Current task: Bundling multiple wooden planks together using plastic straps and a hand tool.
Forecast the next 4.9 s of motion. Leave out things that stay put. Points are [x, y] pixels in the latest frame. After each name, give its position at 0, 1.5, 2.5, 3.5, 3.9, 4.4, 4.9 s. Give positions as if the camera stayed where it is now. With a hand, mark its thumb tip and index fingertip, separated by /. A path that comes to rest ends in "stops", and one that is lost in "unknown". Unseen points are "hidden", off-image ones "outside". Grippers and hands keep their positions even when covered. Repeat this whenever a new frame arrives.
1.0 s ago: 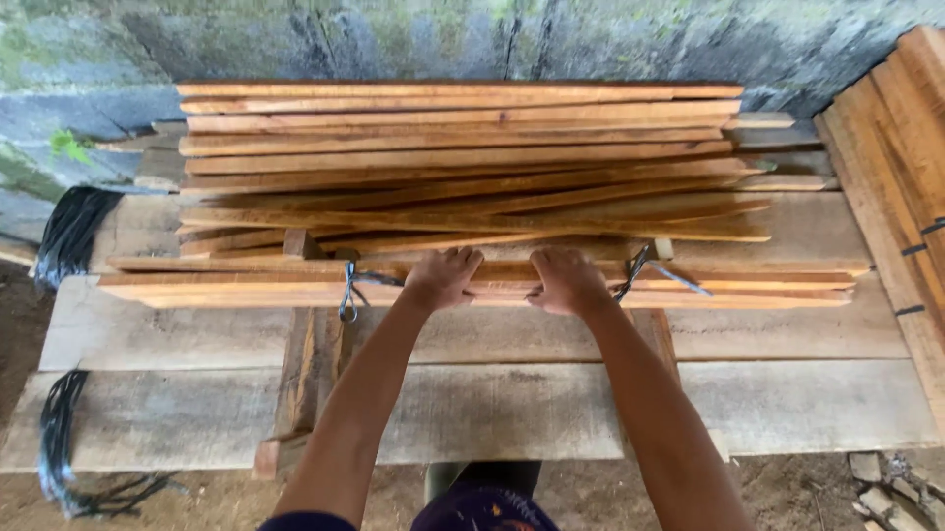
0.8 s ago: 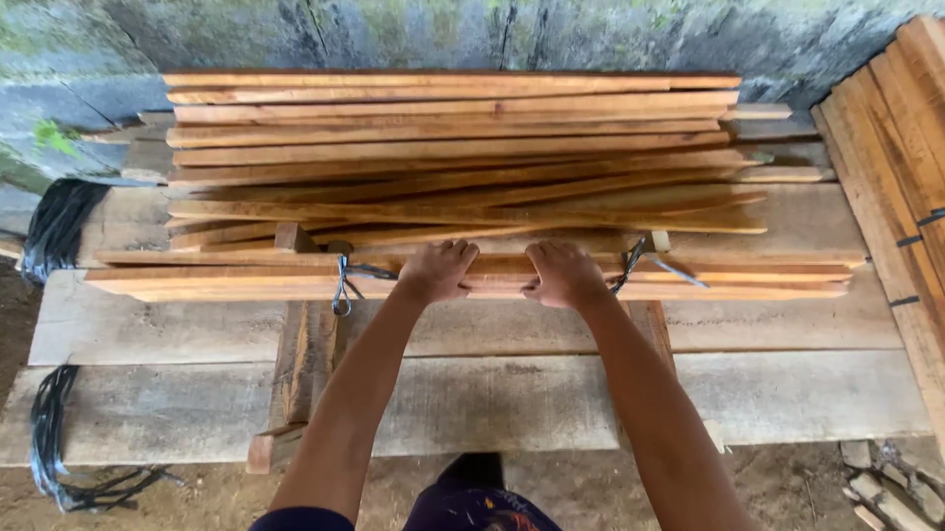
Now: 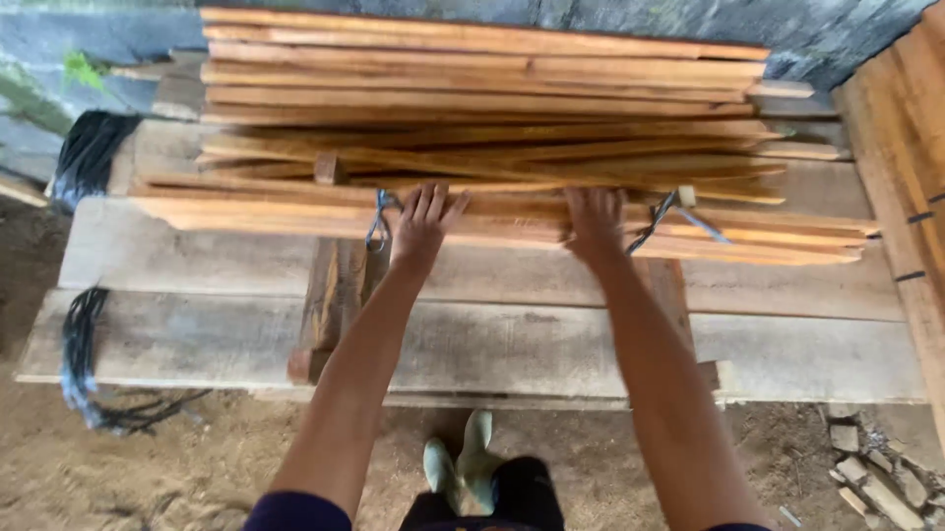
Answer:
strapped bundle of wooden planks: [502, 226] [507, 219] [501, 278] [497, 269] [498, 267] [494, 266] [494, 260]
left hand: [448, 205]/[467, 191] [439, 236]/[447, 195] [436, 289]/[439, 254] [451, 319]/[438, 254] [437, 310]/[440, 256] [437, 309]/[454, 249] [436, 298]/[458, 235]
right hand: [570, 239]/[572, 193] [565, 241]/[579, 206] [571, 296]/[585, 266] [552, 301]/[578, 257] [544, 313]/[577, 255] [547, 308]/[552, 246] [539, 297]/[548, 239]

